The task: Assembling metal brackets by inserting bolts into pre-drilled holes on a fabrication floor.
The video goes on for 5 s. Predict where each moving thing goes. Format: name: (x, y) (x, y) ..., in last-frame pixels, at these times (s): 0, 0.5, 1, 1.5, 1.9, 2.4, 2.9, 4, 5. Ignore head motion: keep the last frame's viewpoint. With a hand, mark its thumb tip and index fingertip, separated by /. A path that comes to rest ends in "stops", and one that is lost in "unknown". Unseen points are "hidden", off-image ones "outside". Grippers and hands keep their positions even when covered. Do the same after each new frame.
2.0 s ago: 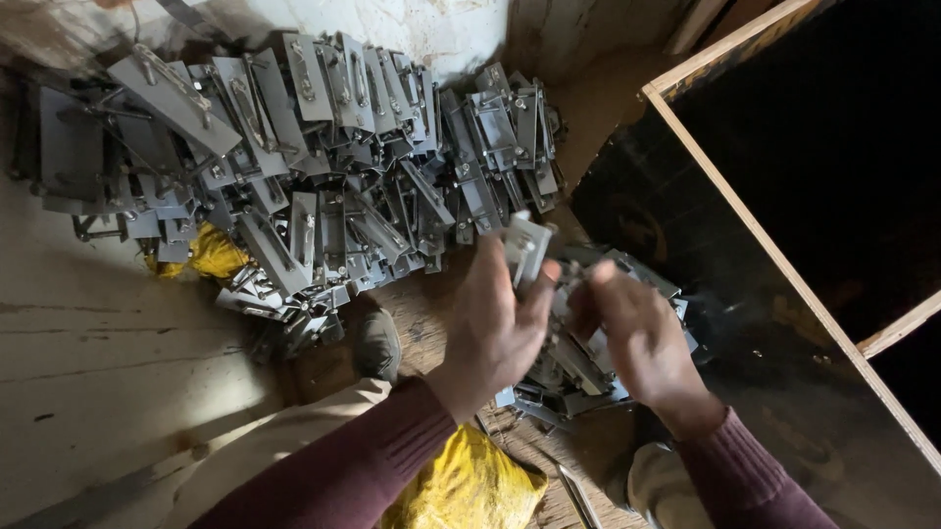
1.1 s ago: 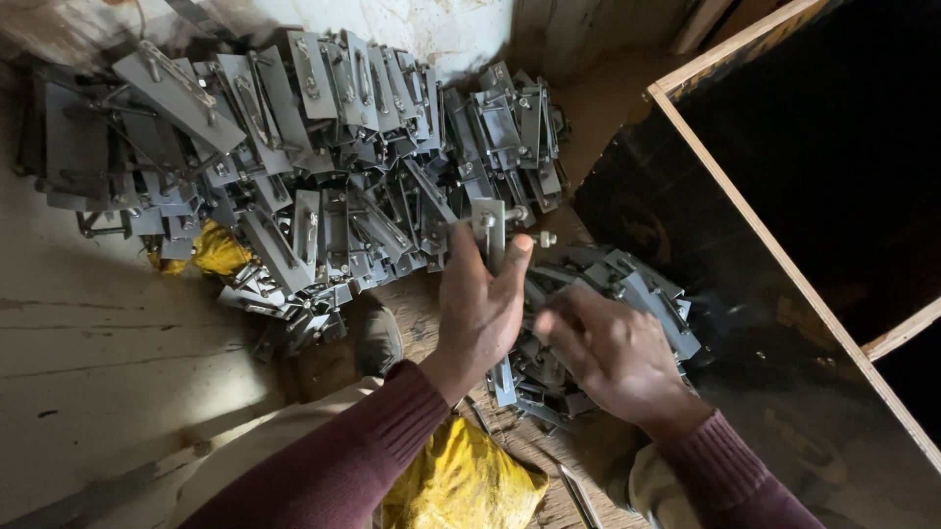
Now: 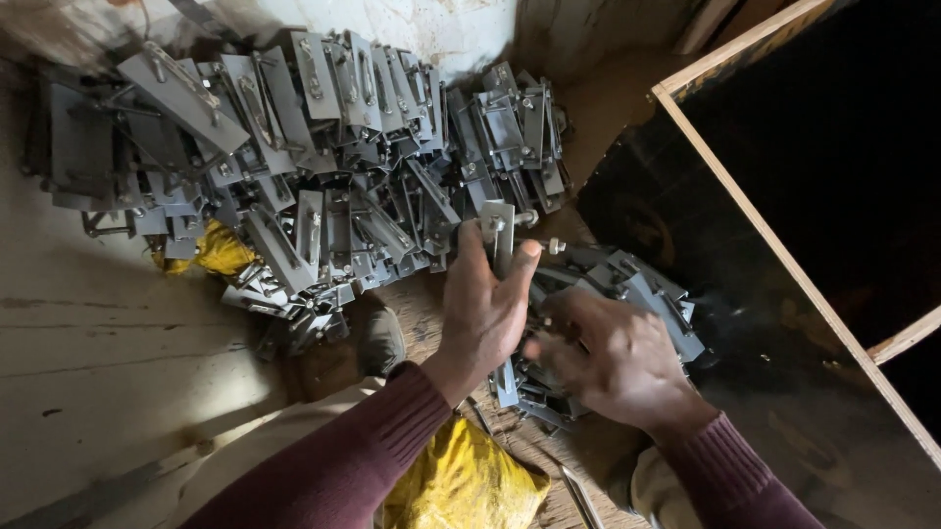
grey steel angle bracket with bolts: (500, 273) (540, 286) (553, 299) (549, 298) (553, 302) (560, 308) (555, 309) (499, 276) (507, 284)
left hand: (531, 244)/(504, 242) (568, 261)/(557, 276) (567, 260)/(577, 297) (557, 253)/(575, 284) (565, 260)/(572, 294) (582, 270)/(580, 302) (571, 271)/(582, 287) (472, 207)/(504, 230) (483, 214)/(513, 241)
right hand: (535, 333)/(547, 331) (584, 271)/(582, 269) (605, 257)/(574, 288) (582, 277)/(563, 302) (602, 264)/(585, 323) (610, 265)/(596, 321) (611, 265)/(584, 311) (547, 357)/(544, 330) (553, 340)/(557, 358)

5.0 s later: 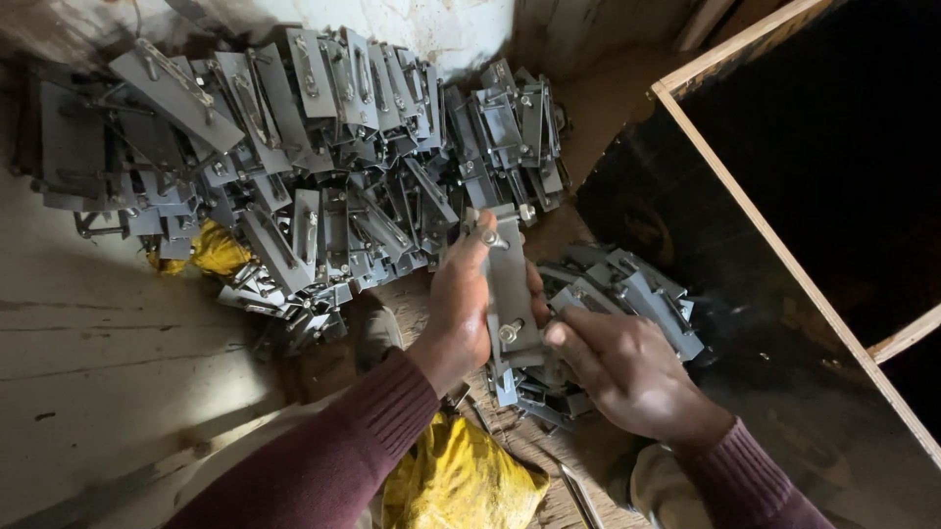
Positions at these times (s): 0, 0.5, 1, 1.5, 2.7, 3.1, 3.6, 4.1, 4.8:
grey steel angle bracket with bolts: (507, 285) (503, 281) (502, 283) (507, 282) (548, 305) (544, 323) (538, 360) (513, 360) (506, 347)
left hand: (482, 214)/(513, 242) (473, 213)/(513, 238) (473, 213)/(516, 239) (482, 214)/(522, 251) (550, 273)/(546, 246) (533, 302)/(535, 273) (546, 352)/(522, 309) (514, 358)/(503, 337) (528, 367)/(510, 348)
right hand: (554, 342)/(558, 360) (541, 362)/(534, 342) (552, 354)/(549, 360) (536, 367)/(556, 351) (594, 274)/(559, 282) (571, 286)/(559, 271) (543, 356)/(560, 304) (567, 313)/(584, 271) (543, 336)/(550, 319)

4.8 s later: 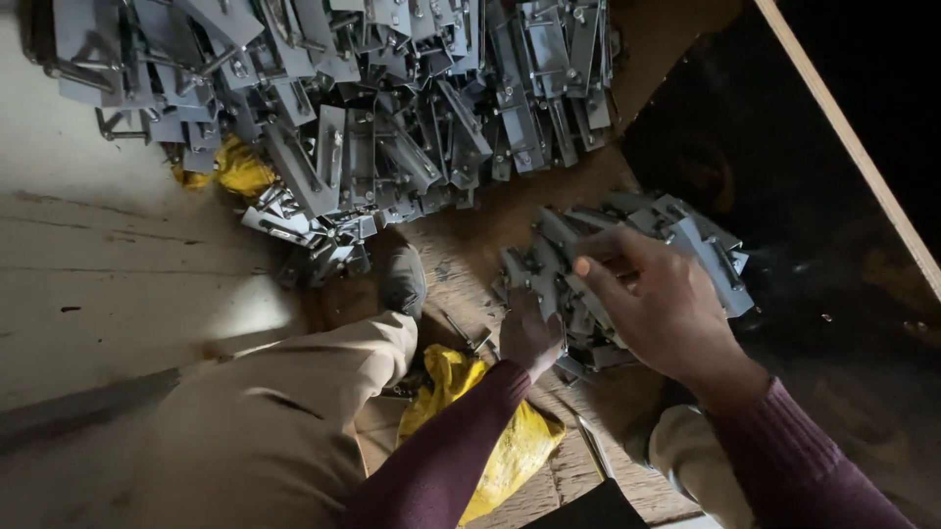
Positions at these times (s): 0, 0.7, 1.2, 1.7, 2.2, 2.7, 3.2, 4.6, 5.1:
grey steel angle bracket with bolts: (532, 294) (538, 328) stops
grey steel angle bracket with bolts: (520, 131) (520, 131) (518, 116) (511, 112) (652, 138) (621, 215) (581, 188) (627, 212) (636, 217)
left hand: (554, 315)/(537, 294) (540, 172)/(529, 162) (546, 139)/(519, 121) (515, 127)/(514, 123) (601, 164)/(601, 126) (599, 171)/(585, 167) (574, 130)/(609, 154) (617, 133)/(667, 198) (630, 140)/(673, 199)
right hand: (577, 267)/(585, 252) (567, 294)/(571, 267) (538, 286)/(536, 270) (570, 267)/(571, 237) (731, 172)/(709, 157) (614, 203)/(616, 204) (635, 229)/(625, 209) (685, 193)/(686, 194) (693, 186)/(666, 209)

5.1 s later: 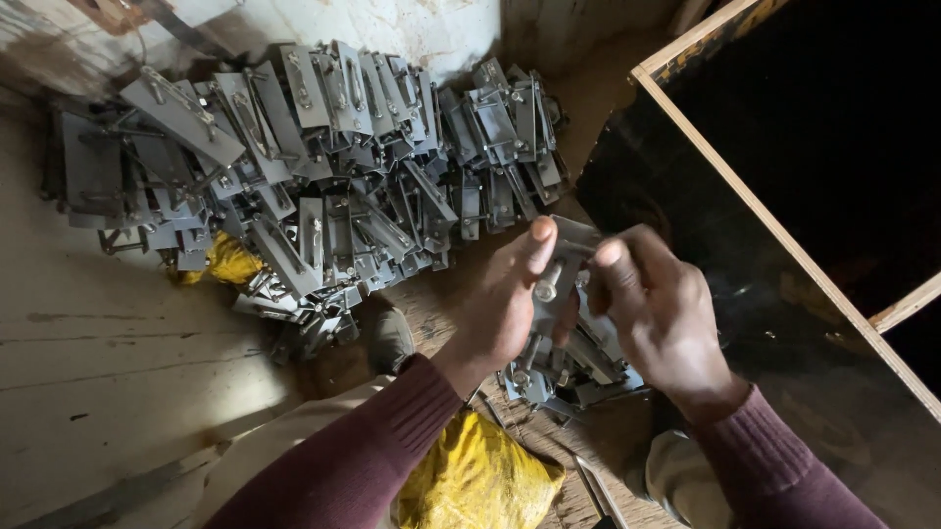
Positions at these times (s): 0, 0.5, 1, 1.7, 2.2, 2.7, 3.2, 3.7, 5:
grey steel angle bracket with bolts: (560, 285) (563, 285) (563, 286) (505, 259) (486, 249) (491, 252) (497, 255) (495, 253) (534, 253)
left hand: (544, 228)/(596, 261) (543, 219)/(593, 276) (557, 224)/(601, 265) (449, 177)/(529, 204) (427, 174)/(506, 207) (435, 178)/(513, 211) (442, 183)/(519, 212) (438, 179)/(518, 211) (568, 253)/(536, 225)
right hand: (603, 254)/(594, 268) (612, 241)/(589, 278) (606, 247)/(588, 289) (548, 328)/(555, 312) (539, 334)/(557, 318) (540, 335)/(554, 324) (539, 338)/(554, 330) (531, 340)/(545, 321) (584, 257)/(592, 252)

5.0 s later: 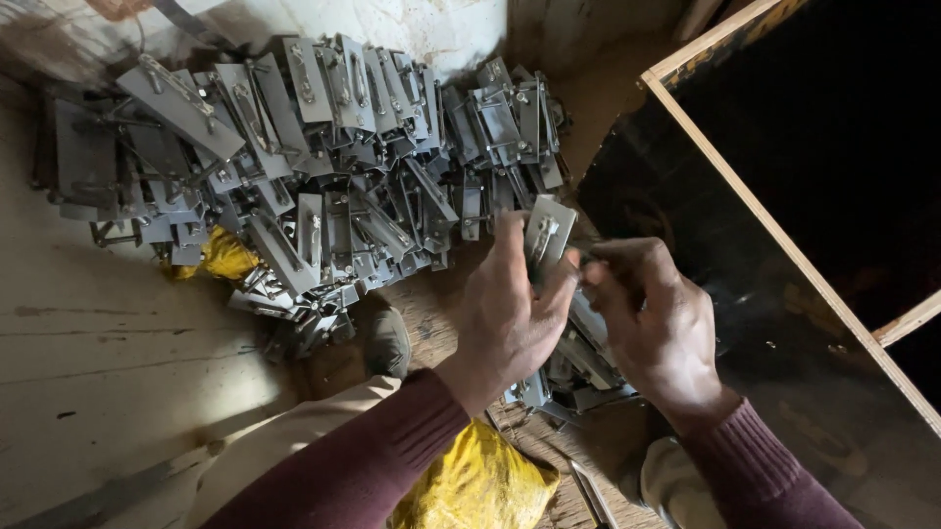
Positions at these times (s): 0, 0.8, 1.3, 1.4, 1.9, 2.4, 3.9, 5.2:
grey steel angle bracket with bolts: (541, 257) (545, 260) (550, 262) (551, 262) (554, 262) (488, 252) (502, 257) (531, 261)
left hand: (575, 259)/(543, 228) (578, 260)/(547, 231) (577, 262)/(551, 230) (578, 263)/(550, 231) (584, 266)/(559, 231) (514, 224)/(497, 217) (529, 224)/(513, 233) (495, 209)/(561, 201)
right hand: (592, 263)/(600, 258) (585, 265)/(597, 263) (603, 248)/(577, 309) (614, 243)/(580, 301) (602, 252)/(586, 290) (556, 328)/(559, 292) (554, 317)/(564, 317) (619, 256)/(574, 294)

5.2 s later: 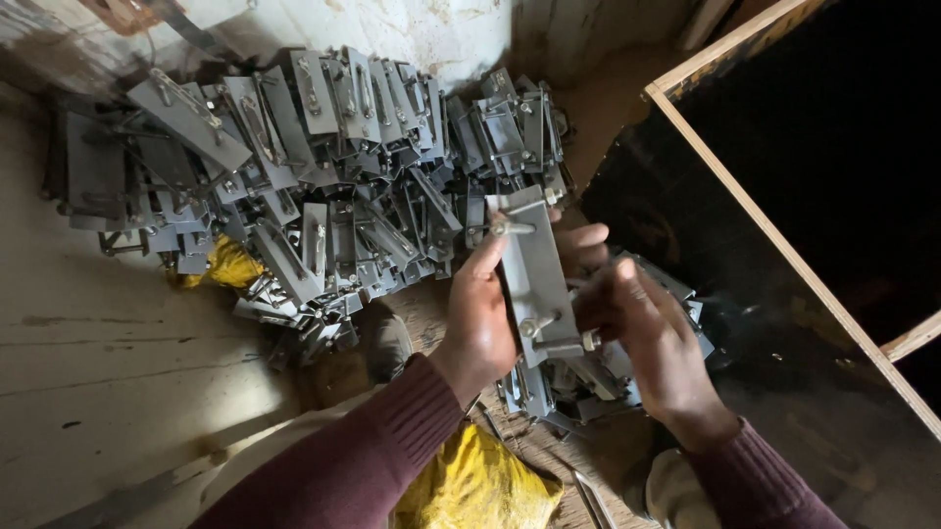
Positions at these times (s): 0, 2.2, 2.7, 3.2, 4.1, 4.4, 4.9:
grey steel angle bracket with bolts: (534, 275) (498, 349) hidden hidden hidden hidden hidden
grey steel angle bracket with bolts: (475, 209) (475, 209) (475, 209) (478, 213) (623, 219) (647, 313) (560, 322)
left hand: (498, 222)/(563, 215) (515, 331)/(506, 307) (489, 229)/(466, 248) (487, 228)/(500, 251) (579, 259)/(580, 268) (566, 309)/(571, 314) (523, 271)/(590, 265)
right hand: (622, 270)/(576, 307) (585, 276)/(554, 294) (573, 285)/(545, 309) (565, 295)/(541, 317) (632, 217)/(627, 207) (598, 265)/(600, 273) (557, 316)/(546, 295)

